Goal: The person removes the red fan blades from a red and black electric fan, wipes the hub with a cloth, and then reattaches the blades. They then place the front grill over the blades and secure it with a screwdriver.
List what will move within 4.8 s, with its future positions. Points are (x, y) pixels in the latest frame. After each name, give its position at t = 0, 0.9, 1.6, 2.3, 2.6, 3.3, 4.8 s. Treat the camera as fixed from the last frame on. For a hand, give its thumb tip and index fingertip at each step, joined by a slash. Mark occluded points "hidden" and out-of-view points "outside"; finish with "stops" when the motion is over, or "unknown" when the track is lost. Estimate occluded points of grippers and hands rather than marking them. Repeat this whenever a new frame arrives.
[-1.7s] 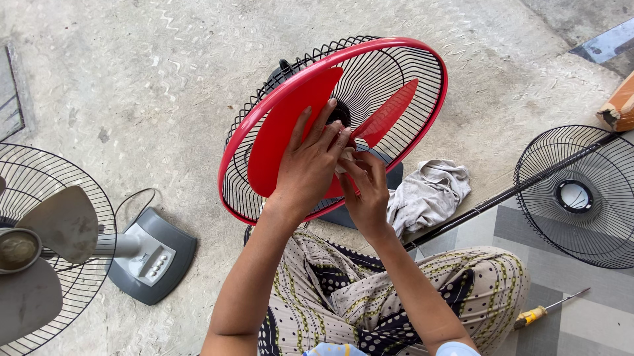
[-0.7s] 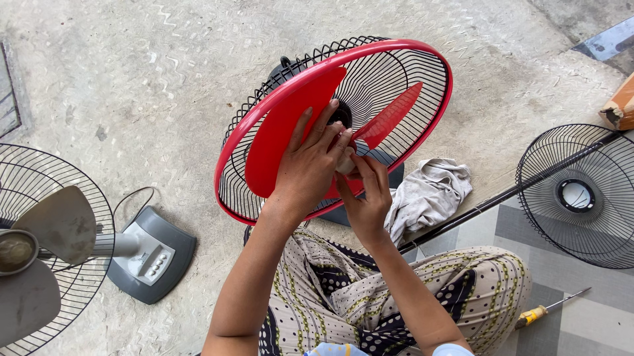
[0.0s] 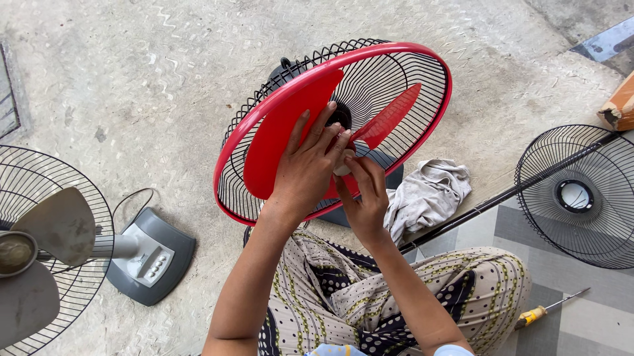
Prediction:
right hand: (335, 178)/(348, 159) (338, 175)/(336, 159) (339, 175)/(336, 161) (331, 175)/(355, 156) (329, 181)/(356, 162) (332, 179)/(353, 168) (336, 177)/(336, 162)

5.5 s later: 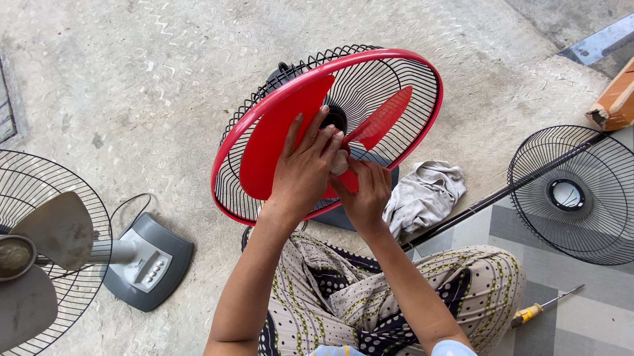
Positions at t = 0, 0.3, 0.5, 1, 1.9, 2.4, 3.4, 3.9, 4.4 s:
left hand: (326, 161)/(339, 133) (326, 160)/(338, 132) (327, 161)/(339, 133) (326, 161)/(338, 134) (284, 144)/(278, 114) (284, 146)/(276, 114) (316, 162)/(324, 130) (326, 172)/(339, 141) (323, 172)/(339, 139)

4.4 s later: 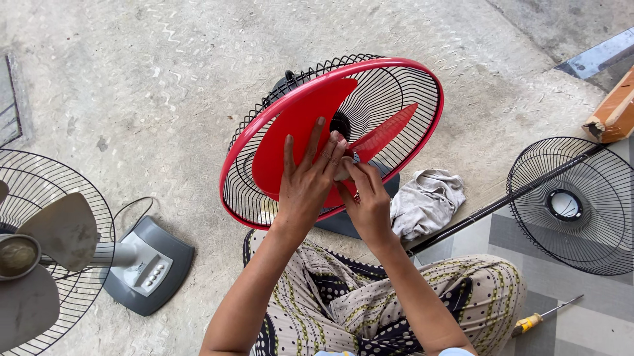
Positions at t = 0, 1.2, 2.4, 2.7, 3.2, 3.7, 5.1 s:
white plastic blade cap: (343, 168) (346, 167) (385, 192) (381, 209) (358, 175) (374, 165) (349, 162)
left hand: (327, 174)/(344, 142) (332, 176)/(346, 143) (355, 199)/(354, 187) (368, 218)/(362, 204) (331, 197)/(324, 186) (338, 166)/(313, 157) (290, 170)/(291, 152)
right hand: (339, 183)/(349, 161) (338, 182)/(341, 166) (409, 194)/(385, 182) (408, 208)/(385, 187) (356, 187)/(369, 168) (376, 170)/(379, 156) (345, 175)/(356, 160)

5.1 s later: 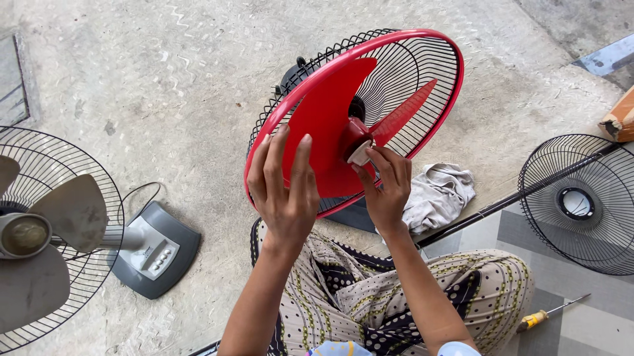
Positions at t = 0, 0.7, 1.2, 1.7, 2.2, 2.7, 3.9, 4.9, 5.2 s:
left hand: (302, 158)/(305, 139) (301, 154)/(297, 125) (302, 155)/(299, 125) (302, 155)/(302, 126) (302, 153)/(301, 125) (303, 152)/(302, 125) (336, 159)/(349, 127) (355, 153)/(350, 134) (354, 149)/(352, 128)

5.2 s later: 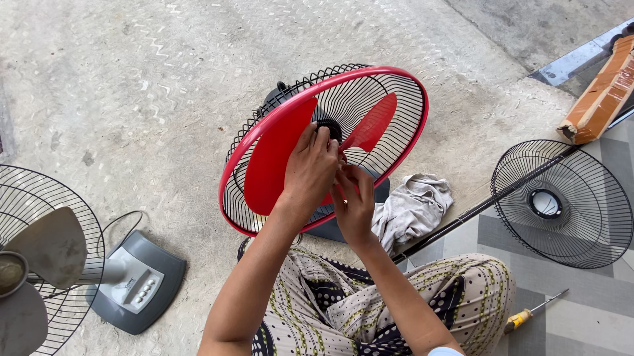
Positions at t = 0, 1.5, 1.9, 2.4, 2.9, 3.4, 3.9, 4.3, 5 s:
right hand: (331, 182)/(336, 166) (333, 187)/(349, 168) (332, 185)/(332, 171) (331, 185)/(338, 167) (331, 184)/(343, 165) (329, 185)/(344, 167) (330, 185)/(348, 170) (328, 188)/(350, 165) (329, 186)/(348, 169)

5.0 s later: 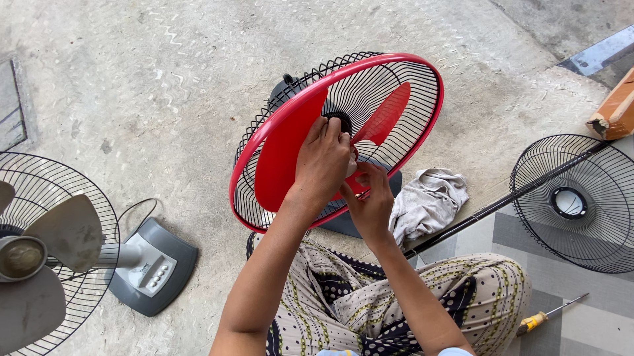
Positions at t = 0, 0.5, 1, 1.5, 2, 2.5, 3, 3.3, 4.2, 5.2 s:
right hand: (338, 181)/(358, 164) (339, 180)/(360, 162) (338, 180)/(357, 156) (338, 175)/(343, 158) (337, 177)/(350, 158) (338, 178)/(353, 159) (337, 178)/(355, 158) (335, 177)/(347, 157) (337, 179)/(351, 156) (338, 178)/(353, 158)

